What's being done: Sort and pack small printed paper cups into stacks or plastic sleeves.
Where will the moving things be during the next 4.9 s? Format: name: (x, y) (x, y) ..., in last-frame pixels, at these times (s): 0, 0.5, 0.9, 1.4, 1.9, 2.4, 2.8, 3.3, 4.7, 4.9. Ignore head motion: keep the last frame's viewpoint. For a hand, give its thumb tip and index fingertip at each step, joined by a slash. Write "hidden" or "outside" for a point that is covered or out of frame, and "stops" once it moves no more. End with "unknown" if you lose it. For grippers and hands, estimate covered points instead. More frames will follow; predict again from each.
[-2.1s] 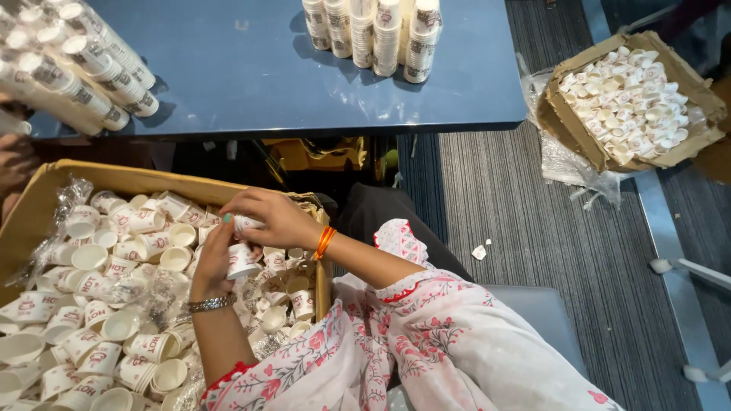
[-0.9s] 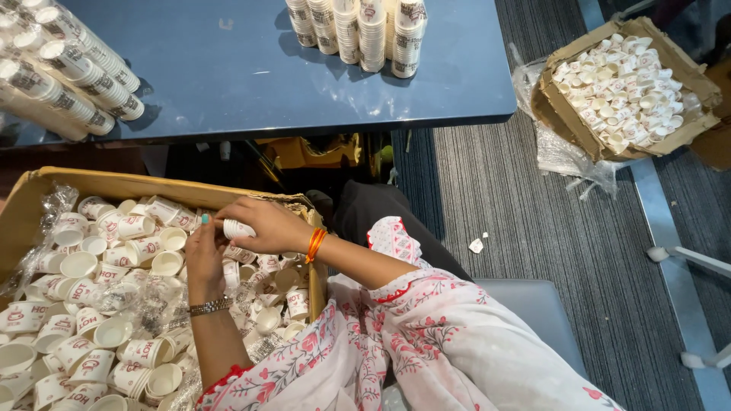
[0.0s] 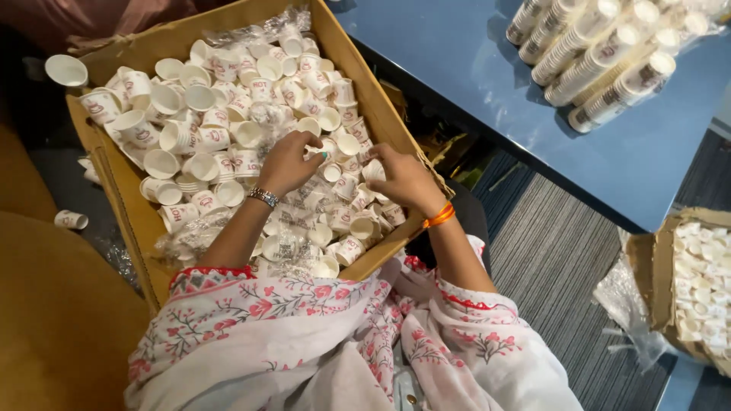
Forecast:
tall stack of printed paper cups: (373, 171) (280, 161) (292, 169) (297, 170) (304, 162) (302, 165) (309, 169) (330, 153) (306, 181) (314, 145)
left hand: (323, 157)/(318, 149) (289, 160)/(276, 153) (310, 178)/(291, 157) (320, 179)/(294, 160) (323, 173)/(287, 126) (321, 174)/(299, 142) (324, 185)/(300, 137) (292, 182)/(285, 154) (286, 182)/(294, 181) (248, 193)/(247, 194)
right hand: (370, 185)/(372, 155) (328, 141)/(315, 110) (336, 142)/(336, 129) (342, 172)/(331, 168) (327, 157)/(325, 158) (351, 178)/(340, 155) (312, 173)/(312, 176) (324, 153)/(324, 132) (310, 206)/(286, 165) (310, 169)/(300, 122)

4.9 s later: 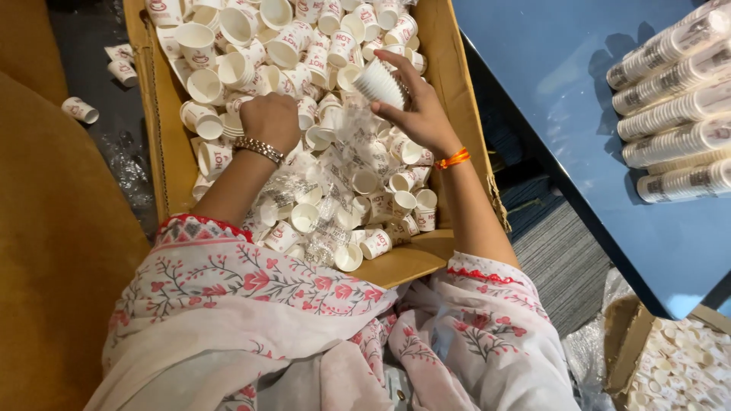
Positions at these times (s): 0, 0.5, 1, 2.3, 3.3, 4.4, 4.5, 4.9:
tall stack of printed paper cups: (383, 86) (381, 94) (364, 104) (356, 103) (397, 81) (643, 274) (653, 269) (678, 240)
left hand: (287, 114)/(286, 115) (310, 113)/(306, 86) (312, 87)/(322, 28) (319, 96)/(326, 100) (282, 105)/(282, 110) (603, 302)/(677, 274) (638, 294)/(694, 274) (684, 237)/(690, 214)
right hand: (370, 110)/(376, 54) (377, 117)/(378, 71) (367, 130)/(361, 86) (372, 147)/(354, 75) (377, 104)/(385, 39) (640, 260)/(642, 251) (638, 251)/(629, 240) (609, 237)/(643, 238)

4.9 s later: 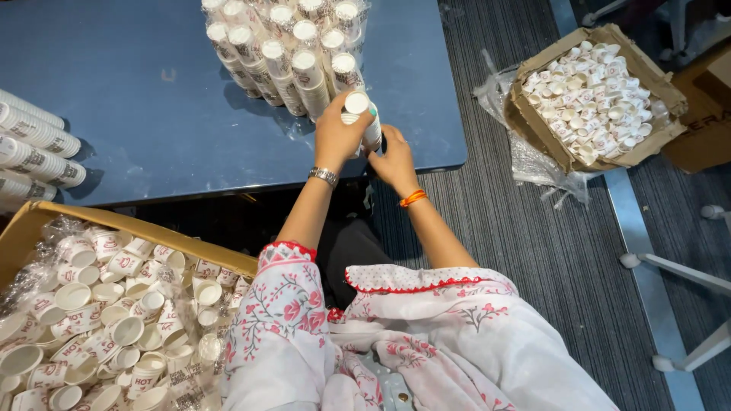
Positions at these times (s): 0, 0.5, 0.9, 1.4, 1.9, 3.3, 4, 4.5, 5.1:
short stack of printed paper cups: hidden (343, 166) (394, 193) (400, 194) (397, 186) (381, 174) (368, 161) (322, 162) hidden
white printed paper cup: hidden (364, 103) (364, 103) (364, 103) (364, 103) (364, 103) (383, 91) hidden hidden
left hand: (371, 111)/(357, 93) (334, 140)/(340, 141) (382, 179)/(387, 174) (384, 180)/(389, 180) (379, 176)/(389, 180) (375, 168)/(369, 169) (357, 155)/(360, 157) (313, 163)/(308, 154) (177, 288)/(147, 290)
right hand: (367, 148)/(377, 124) (374, 161)/(383, 141) (382, 198)/(388, 177) (389, 202)/(407, 176) (392, 192)/(408, 167) (368, 140)/(378, 120) (381, 94)/(406, 66) (347, 183)/(352, 174) (230, 277)/(227, 272)

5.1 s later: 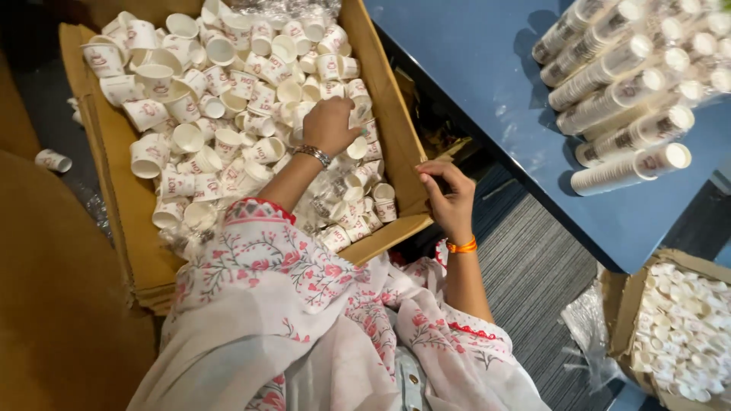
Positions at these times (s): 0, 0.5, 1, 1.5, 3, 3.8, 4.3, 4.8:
tall stack of printed paper cups: (628, 170) (628, 170) (628, 170) (628, 170) (628, 170) (578, 235) (577, 280) (576, 284)
clear printed plastic sleeve: (343, 166) (570, 155) (650, 198) (655, 247) (637, 203) (580, 238) (574, 289) (577, 286)
left hand: (366, 130)/(350, 107) (553, 113)/(567, 98) (622, 158)/(629, 145) (618, 169)/(638, 186) (576, 187)/(569, 188) (572, 199)/(574, 208) (581, 236)/(574, 237) (591, 242)/(574, 240)
right hand: (424, 172)/(427, 168) (594, 222)/(570, 211) (595, 258)/(585, 250) (617, 245)/(618, 247) (601, 228)/(608, 214) (593, 242)/(596, 234) (614, 239)/(624, 233) (607, 240)/(623, 237)

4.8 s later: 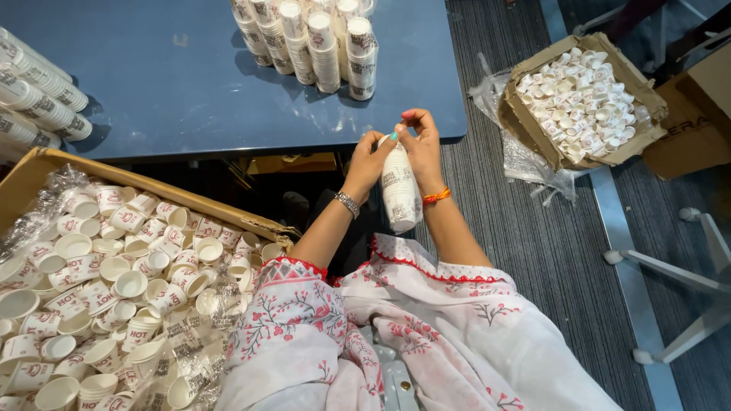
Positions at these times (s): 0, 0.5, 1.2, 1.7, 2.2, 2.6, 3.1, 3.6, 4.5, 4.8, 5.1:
tall stack of printed paper cups: (400, 186) (389, 168) (383, 77) (377, 49) stops
clear printed plastic sleeve: (400, 188) (387, 168) (383, 75) (376, 49) stops
few nested printed paper cups: hidden hidden hidden hidden hidden hidden hidden (188, 252) (206, 255) (218, 243) (221, 246)
crumpled clear plastic sleeve: hidden hidden hidden hidden hidden hidden hidden hidden hidden (239, 324) (204, 305)
left hand: (394, 137)/(388, 146) (368, 136)/(378, 141) (446, 247)/(443, 255) (429, 234)/(424, 236) (367, 223)/(368, 213) (137, 275)/(130, 273) (197, 249)/(190, 249) (202, 270)/(187, 270) (192, 254)/(172, 239) (242, 267)/(230, 257) (194, 269)/(194, 242)
right hand: (395, 128)/(401, 115) (373, 174)/(377, 136) (370, 110)/(387, 95) (382, 128)/(399, 96) (367, 121)/(362, 104) (202, 236)/(171, 243) (194, 259)/(174, 246) (196, 264)/(171, 239) (216, 260)/(191, 236) (222, 253)/(203, 227) (230, 255)/(195, 227)

